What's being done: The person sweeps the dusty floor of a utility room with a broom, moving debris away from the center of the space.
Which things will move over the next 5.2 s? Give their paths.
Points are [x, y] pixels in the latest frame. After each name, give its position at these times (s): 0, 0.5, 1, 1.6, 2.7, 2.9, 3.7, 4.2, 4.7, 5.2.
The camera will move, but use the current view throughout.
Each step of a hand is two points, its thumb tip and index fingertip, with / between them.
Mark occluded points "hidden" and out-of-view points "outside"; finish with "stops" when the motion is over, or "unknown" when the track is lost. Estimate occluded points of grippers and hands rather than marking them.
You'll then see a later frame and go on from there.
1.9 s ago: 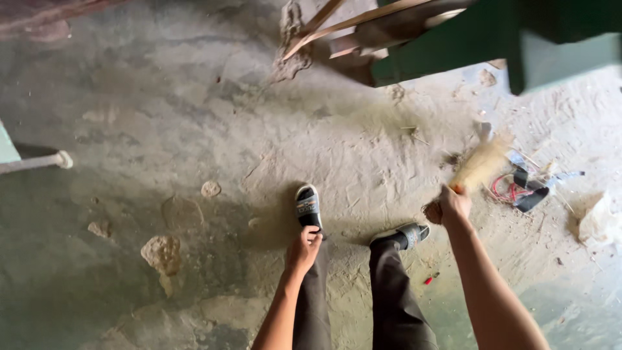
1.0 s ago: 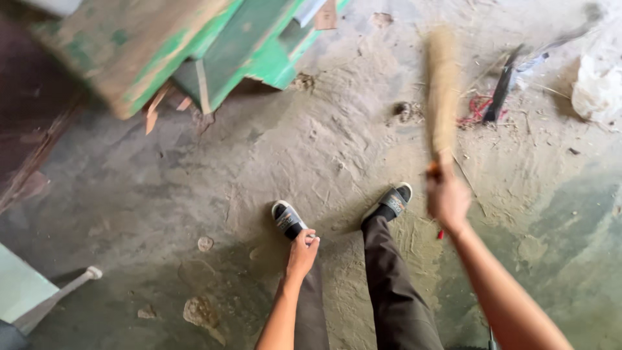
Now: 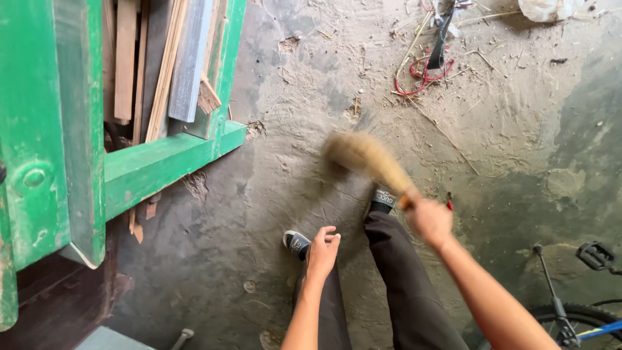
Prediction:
straw hand broom: [377, 165] [401, 153] [469, 137] [384, 76] [442, 164] [417, 274] [463, 306] [497, 139] [510, 153] [542, 246]
left hand: [338, 235]/[332, 228] [339, 215]/[334, 207] [318, 175]/[315, 167] [290, 154]/[288, 147] [321, 143]/[320, 136] [326, 146]/[326, 133] [371, 176]/[368, 164] [437, 189]/[444, 171] [542, 256]/[552, 245] [517, 237]/[522, 228]
right hand: [406, 208]/[400, 194] [436, 182]/[429, 176] [438, 201]/[474, 188] [354, 100]/[353, 102] [385, 208]/[407, 215] [381, 278]/[386, 283] [430, 310]/[430, 315] [449, 202]/[474, 194] [474, 231]/[492, 220] [483, 291]/[501, 290]

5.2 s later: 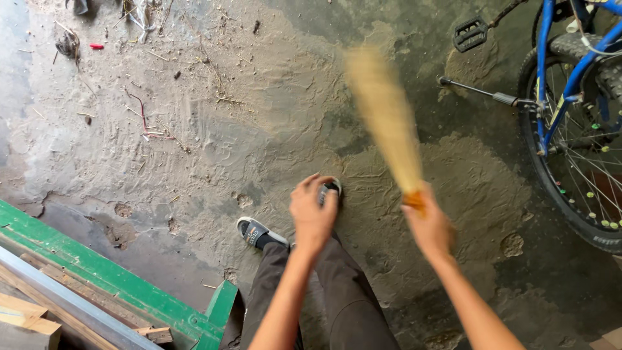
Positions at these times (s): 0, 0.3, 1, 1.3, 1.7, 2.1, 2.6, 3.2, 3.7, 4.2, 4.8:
straw hand broom: [392, 131] [467, 181] [425, 110] [366, 68] [240, 21] [193, 57] [288, 90] [171, 77] outside [207, 59] [243, 144]
black strap: [83, 5] [83, 5] [83, 5] [83, 5] outside outside hidden hidden hidden hidden hidden
left hand: [332, 194]/[331, 180] [287, 207]/[282, 202] [274, 196]/[265, 190] [253, 181]/[247, 177] [232, 159]/[229, 158] [234, 171]/[233, 171] [229, 169]/[229, 170] [242, 164]/[243, 167] [261, 147]/[261, 153] [268, 141]/[269, 146] [268, 153]/[269, 158]
right hand: [404, 209]/[417, 187] [452, 183]/[456, 188] [416, 160]/[433, 150] [349, 87]/[358, 89] [263, 78]/[277, 64] [205, 75]/[217, 85] [281, 91]/[286, 109] [237, 60]/[217, 43] outside [240, 10]/[238, 14] [282, 105]/[259, 113]

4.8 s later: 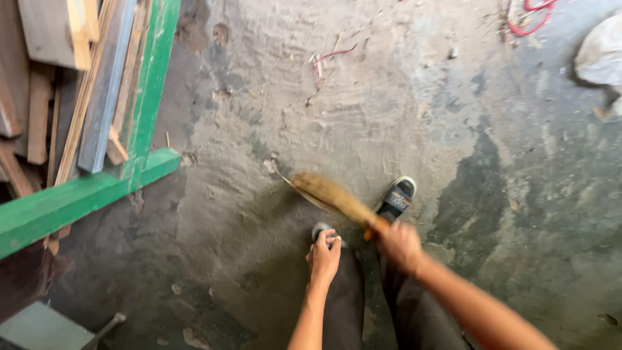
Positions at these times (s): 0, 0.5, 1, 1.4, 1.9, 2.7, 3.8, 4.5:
straw hand broom: [338, 200] [410, 57] [185, 169] [277, 49] [214, 181] [248, 180] outside outside
left hand: [339, 238]/[332, 231] [299, 238]/[293, 231] [236, 217]/[233, 212] [230, 214]/[227, 209] [228, 204]/[218, 198] [246, 196]/[237, 191] [277, 174]/[279, 173] [305, 155]/[303, 154]
right hand: [382, 237]/[370, 214] [393, 132]/[413, 118] [208, 193]/[208, 170] [298, 101]/[303, 83] [250, 198]/[241, 181] [289, 197]/[281, 184] [400, 57]/[411, 36] [489, 24]/[498, 2]

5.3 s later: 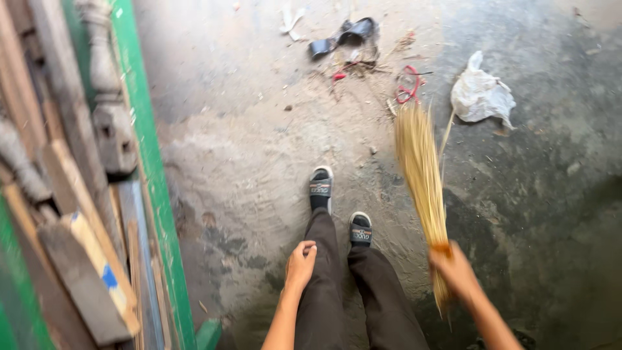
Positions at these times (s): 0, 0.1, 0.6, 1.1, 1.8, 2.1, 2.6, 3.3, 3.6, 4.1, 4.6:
straw hand broom: [428, 199] [429, 242] [312, 80] [422, 251] [449, 193] [449, 252] [514, 210] [476, 127] [577, 245] [561, 130] outside
black strap: [348, 39] [348, 39] [348, 39] [348, 39] outside outside stops
white plastic bag: [481, 95] [481, 95] [481, 95] [481, 95] [481, 95] [481, 95] [464, 50] [461, 15] outside outside outside
left hand: [313, 246]/[312, 243] [313, 240]/[311, 236] [289, 206]/[288, 204] [291, 190]/[291, 189] [307, 185]/[305, 183] [324, 193]/[321, 190] [382, 206]/[377, 203] [421, 198]/[413, 193] [442, 176]/[434, 171] [454, 133]/[444, 131] [493, 104]/[480, 103]
right hand: [430, 256]/[434, 250] [431, 290]/[432, 287] [316, 137]/[332, 121] [405, 245]/[407, 253] [414, 237]/[431, 238] [435, 246]/[430, 251] [475, 260]/[486, 260] [466, 178]/[479, 165] [537, 274]/[541, 278] [528, 152]/[529, 154] outside

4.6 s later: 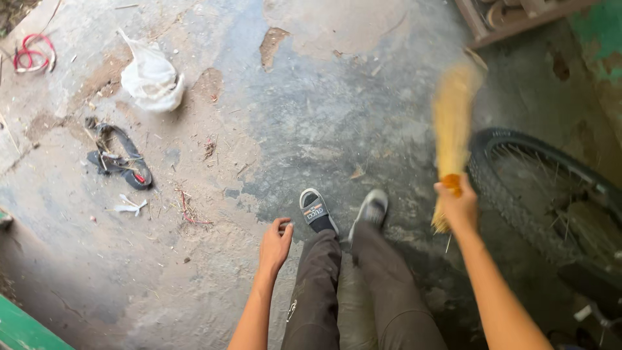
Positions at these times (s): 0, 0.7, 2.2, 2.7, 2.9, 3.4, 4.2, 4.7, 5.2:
straw hand broom: [452, 146] [530, 134] outside outside outside outside [262, 8] outside [301, 129]
left hand: [291, 225]/[287, 220] [324, 204]/[319, 202] [272, 131]/[273, 135] [272, 129]/[274, 135] [277, 118]/[280, 123] [319, 22]/[319, 34] outside/[316, 15] [322, 41]/[326, 52] [314, 98]/[319, 105]
right hand: [437, 183]/[457, 172] [517, 176]/[526, 167] outside outside outside outside outside outside [333, 64]/[309, 86]

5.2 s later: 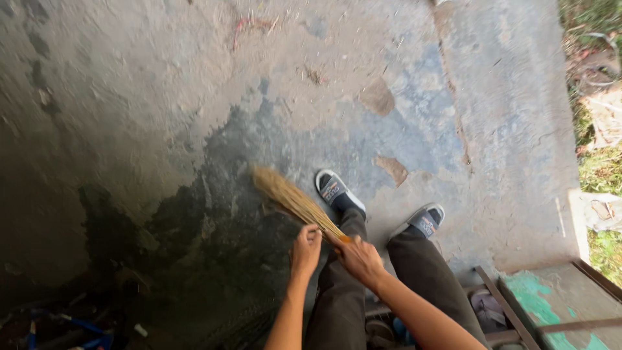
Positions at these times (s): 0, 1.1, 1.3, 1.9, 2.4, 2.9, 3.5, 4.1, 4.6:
straw hand broom: [299, 206] [379, 87] [468, 26] [285, 102] [296, 23] [300, 33] [182, 107] [201, 9] outside
white plastic bag: [404, 28] [404, 28] outside outside outside stops
left hand: [319, 231]/[316, 226] [260, 220]/[261, 218] [259, 222]/[258, 219] [246, 225]/[248, 223] [259, 185]/[262, 185] [233, 165]/[237, 165] [189, 154]/[184, 154] [159, 123]/[160, 125] [167, 127]/[170, 128]
right hand: [342, 250]/[333, 223] [402, 125]/[418, 126] [432, 96]/[447, 93] [328, 109]/[333, 102] [313, 90]/[325, 92] [320, 70]/[328, 63] [204, 126]/[214, 116] [210, 77]/[218, 67] outside

